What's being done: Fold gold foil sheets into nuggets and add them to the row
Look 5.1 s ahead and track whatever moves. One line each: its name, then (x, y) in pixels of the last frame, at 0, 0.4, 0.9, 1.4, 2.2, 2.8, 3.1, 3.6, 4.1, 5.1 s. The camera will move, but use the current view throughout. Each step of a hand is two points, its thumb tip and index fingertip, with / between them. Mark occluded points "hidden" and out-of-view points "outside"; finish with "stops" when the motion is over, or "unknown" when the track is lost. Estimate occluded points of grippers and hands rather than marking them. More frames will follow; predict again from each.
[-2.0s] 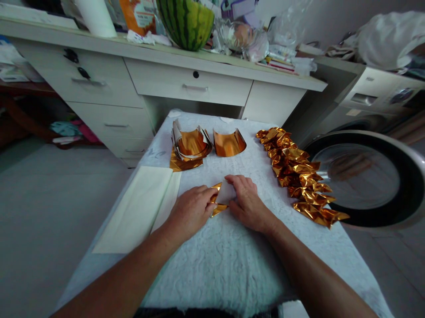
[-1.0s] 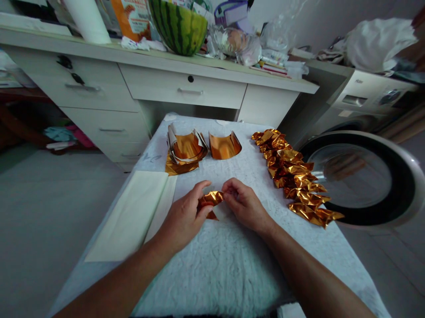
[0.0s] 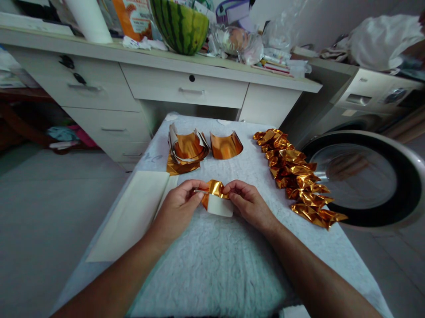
gold foil piece: (216, 196) (213, 202) (212, 205) (213, 205) (215, 202) (212, 202) (213, 204) stops
left hand: (204, 192)/(208, 188) (200, 197)/(207, 198) (202, 201)/(212, 205) (204, 206)/(211, 211) (201, 212)/(210, 214) (206, 223)/(209, 220) (208, 220)/(208, 222) (208, 214)/(207, 220) stops
right hand: (229, 195)/(224, 195) (230, 206)/(218, 207) (226, 221)/(217, 214) (222, 225)/(215, 223) (215, 232)/(220, 236) (218, 220)/(212, 222) (220, 219)/(217, 219) (227, 214)/(220, 215) (222, 217)/(217, 217) (219, 218)/(214, 210)

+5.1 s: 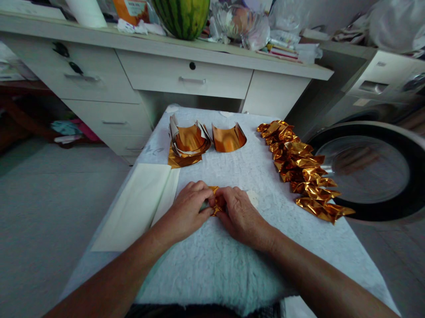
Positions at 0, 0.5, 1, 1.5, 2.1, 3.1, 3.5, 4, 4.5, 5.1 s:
left hand: (210, 208)/(211, 210) (208, 210)/(214, 210) (205, 210)/(212, 210) (202, 213)/(213, 211) (204, 213)/(216, 205) (209, 201)/(211, 205) (211, 202)/(212, 205) (210, 199)/(211, 204) (208, 196)/(207, 201) (206, 198)/(203, 202)
right hand: (222, 210)/(216, 203) (218, 211)/(213, 193) (229, 217)/(214, 192) (228, 223)/(218, 206) (223, 208)/(221, 209) (233, 203)/(226, 205) (229, 200)/(226, 204) (232, 200)/(228, 204) (230, 196)/(230, 196) (229, 195)/(231, 195)

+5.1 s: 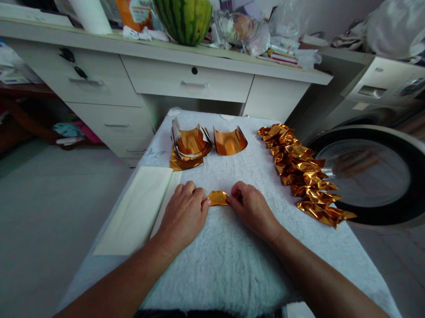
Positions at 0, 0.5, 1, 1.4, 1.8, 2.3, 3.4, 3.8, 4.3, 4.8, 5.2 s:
left hand: (207, 201)/(204, 205) (210, 201)/(206, 202) (212, 202)/(209, 203) (217, 200)/(216, 202) (216, 198)/(216, 206) (214, 194)/(213, 201) (210, 200)/(215, 196) (203, 201)/(209, 205) (207, 202)/(207, 207) (202, 201)/(208, 205) (202, 201)/(209, 205)
right hand: (231, 199)/(233, 198) (228, 199)/(229, 200) (230, 199)/(229, 198) (230, 199)/(232, 202) (228, 200)/(229, 205) (231, 195)/(233, 203) (230, 196)/(228, 198) (225, 200)/(222, 204) (214, 200)/(222, 201) (211, 203)/(220, 199) (223, 202)/(221, 199)

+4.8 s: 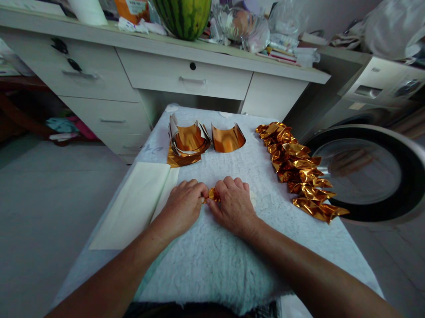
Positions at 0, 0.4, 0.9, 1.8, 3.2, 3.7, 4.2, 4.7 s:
gold foil piece: (211, 194) (211, 196) (217, 195) stops
left hand: (199, 198)/(205, 201) (199, 197)/(206, 201) (200, 198)/(206, 200) (205, 201)/(215, 197) (211, 191)/(214, 192) (210, 193)/(215, 191) (210, 191)/(215, 193) (208, 190)/(213, 192)
right hand: (208, 199)/(218, 195) (220, 198)/(218, 195) (233, 196)/(230, 191) (232, 202)/(227, 197) (234, 196)/(229, 193) (232, 194)/(230, 195) (233, 194)/(229, 194) (231, 194)/(227, 192)

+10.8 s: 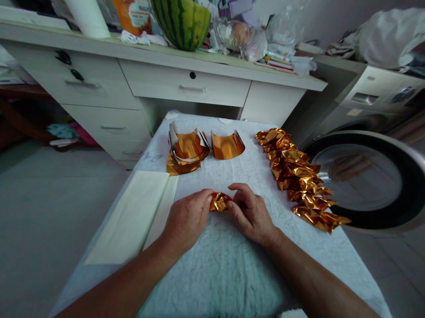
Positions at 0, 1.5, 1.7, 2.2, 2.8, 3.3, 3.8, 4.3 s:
gold foil piece: (219, 202) (240, 172) (252, 169) (295, 145) hidden hidden hidden hidden
left hand: (211, 199)/(217, 199) (213, 200)/(212, 182) (212, 203)/(212, 185) (211, 204)/(214, 187) (211, 204)/(215, 189) (211, 206)/(216, 194) stops
right hand: (231, 205)/(229, 190) (253, 183)/(249, 180) (266, 180)/(262, 178) (307, 148)/(302, 146) (302, 142)/(295, 141) (247, 151)/(249, 154) (242, 146)/(245, 148) (248, 151)/(246, 152)

